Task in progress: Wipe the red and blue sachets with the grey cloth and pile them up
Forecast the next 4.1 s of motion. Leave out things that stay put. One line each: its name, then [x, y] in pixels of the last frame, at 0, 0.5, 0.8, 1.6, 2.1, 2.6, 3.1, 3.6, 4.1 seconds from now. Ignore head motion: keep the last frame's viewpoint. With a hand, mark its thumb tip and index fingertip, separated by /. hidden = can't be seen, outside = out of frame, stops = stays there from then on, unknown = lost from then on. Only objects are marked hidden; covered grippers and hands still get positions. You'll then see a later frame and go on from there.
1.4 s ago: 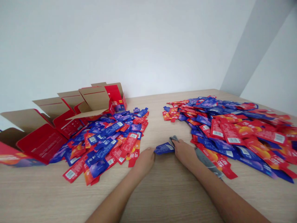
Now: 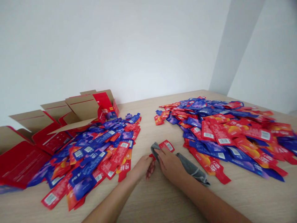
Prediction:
grey cloth: [187, 165] [190, 166] [193, 163] [192, 164] [191, 163] [189, 164] [189, 164] [188, 165] [186, 167]
red sachet: [163, 148] [151, 162] [153, 157] [153, 162] [153, 167] [108, 129] stops
red sachet: [159, 120] [159, 120] [159, 120] [159, 120] [159, 120] [159, 120] [159, 119] [162, 144] [151, 156]
left hand: [154, 156]/[153, 165] [150, 166]/[150, 175] [149, 165]/[152, 169] [151, 165]/[146, 161] [151, 171]/[151, 165] [143, 126]/[143, 126] [162, 123]/[160, 122] [154, 147]/[155, 157] [151, 160]/[149, 165]
right hand: [160, 157]/[154, 150] [161, 158]/[157, 152] [166, 150]/[163, 145] [164, 154]/[161, 150] [162, 154]/[158, 151] [162, 157]/[156, 153] [163, 157]/[156, 153] [159, 155]/[153, 148] [157, 162]/[151, 155]

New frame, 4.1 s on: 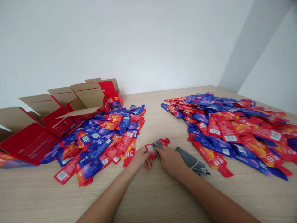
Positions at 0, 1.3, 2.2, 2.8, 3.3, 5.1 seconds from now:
grey cloth: [189, 160] [198, 158] [197, 159] [191, 158] [194, 157] [197, 156]
red sachet: [155, 147] [142, 132] [102, 126] stops
red sachet: hidden [173, 110] [174, 109] [163, 146] [159, 151] hidden
left hand: [155, 150]/[153, 154] [135, 137]/[135, 144] [174, 110]/[175, 112] [156, 154]/[152, 146] [156, 159]/[161, 151] [171, 135]/[173, 132]
right hand: [161, 153]/[155, 146] [171, 143]/[166, 140] [170, 146]/[164, 143] [163, 149]/[159, 146] [166, 146]/[163, 143] [170, 144]/[166, 142]

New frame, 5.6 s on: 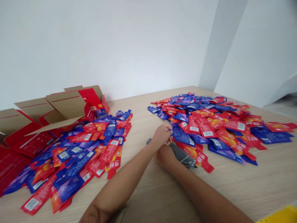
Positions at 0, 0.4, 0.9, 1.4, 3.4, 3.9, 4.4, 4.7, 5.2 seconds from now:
grey cloth: [181, 155] [183, 158] [181, 159] [159, 136] hidden [179, 161] [183, 160] [176, 162] [181, 157]
blue sachet: [179, 134] [142, 152] [142, 156] [145, 153] hidden hidden hidden hidden hidden
red sachet: hidden hidden hidden hidden [173, 130] [160, 130] [157, 134] [155, 148] [148, 157]
red sachet: hidden [193, 155] [193, 155] [193, 155] [184, 133] [176, 141] stops
left hand: [172, 134]/[174, 131] [136, 158]/[133, 154] [138, 161]/[136, 159] [136, 163]/[142, 157] [187, 142]/[192, 142] [150, 132]/[154, 130] [146, 150]/[151, 145] [141, 171]/[145, 162] [144, 175]/[145, 166]
right hand: [156, 148]/[154, 147] [158, 146]/[156, 141] [154, 151]/[151, 146] [160, 140]/[156, 132] unknown

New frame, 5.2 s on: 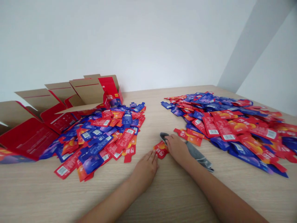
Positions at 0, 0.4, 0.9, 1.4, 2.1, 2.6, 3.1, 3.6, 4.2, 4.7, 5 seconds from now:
grey cloth: [197, 154] [200, 155] [195, 152] [200, 154] [197, 155] [186, 151] [191, 153] [196, 153] [191, 153] [199, 152] [198, 151]
red sachet: [161, 149] [165, 145] [160, 147] [135, 133] [104, 115] [104, 115] [104, 115] [104, 115] [104, 115] [104, 115] hidden
red sachet: [189, 138] [189, 138] [189, 138] [189, 138] [192, 134] [161, 133] [161, 146] [158, 147] [164, 142] [160, 145] [128, 117]
left hand: [157, 165]/[158, 156] [158, 148]/[162, 145] [161, 147]/[160, 154] unknown
right hand: [167, 142]/[164, 140] [172, 136]/[169, 132] [166, 141]/[162, 137] [171, 140]/[169, 137] [170, 143]/[167, 143] [162, 150]/[154, 147] [165, 143]/[160, 140] [169, 142]/[166, 140] [164, 145]/[159, 143] [170, 140]/[167, 139] [170, 139]/[166, 138]

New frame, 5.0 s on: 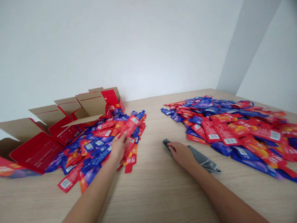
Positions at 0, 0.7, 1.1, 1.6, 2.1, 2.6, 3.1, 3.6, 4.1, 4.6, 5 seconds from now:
grey cloth: [200, 158] [200, 160] [200, 159] [197, 158] [198, 158] [200, 159] [194, 159] [200, 158] [198, 158] [197, 159] [200, 159]
red sachet: [129, 126] [96, 124] stops
blue sachet: [166, 111] [166, 111] [166, 111] [166, 111] [165, 116] [166, 152] [171, 143] [167, 148] [160, 154] [158, 158] [111, 121]
left hand: [128, 133]/[129, 136] [190, 137]/[189, 134] [173, 134]/[174, 132] [172, 117]/[171, 116] [168, 125]/[167, 122] [159, 166]/[166, 150] [164, 156]/[163, 152] [162, 160]/[161, 160] [155, 159]/[154, 167] [159, 162]/[157, 166] [127, 130]/[126, 132]
right hand: [171, 147]/[167, 145] [172, 149]/[170, 149] [170, 148]/[166, 147] [169, 149]/[164, 148] [171, 148]/[165, 145] [174, 143]/[170, 139] [167, 151]/[163, 147] [171, 148]/[165, 145] [171, 145]/[165, 138] [168, 152]/[163, 148] [171, 149]/[166, 145]

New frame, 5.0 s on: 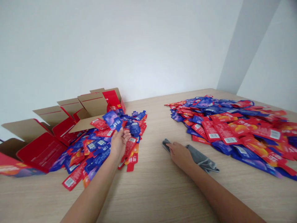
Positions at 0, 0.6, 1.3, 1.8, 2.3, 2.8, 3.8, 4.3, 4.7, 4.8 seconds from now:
blue sachet: [191, 132] [177, 139] [159, 149] [163, 151] [163, 155] [166, 153] [151, 149] [118, 125] stops
right hand: [171, 148]/[166, 145] [173, 149]/[169, 148] [171, 144]/[166, 140] [169, 149]/[163, 145] [174, 142]/[169, 137] [173, 150]/[169, 147] [170, 148]/[165, 145] [170, 151]/[164, 148] unknown

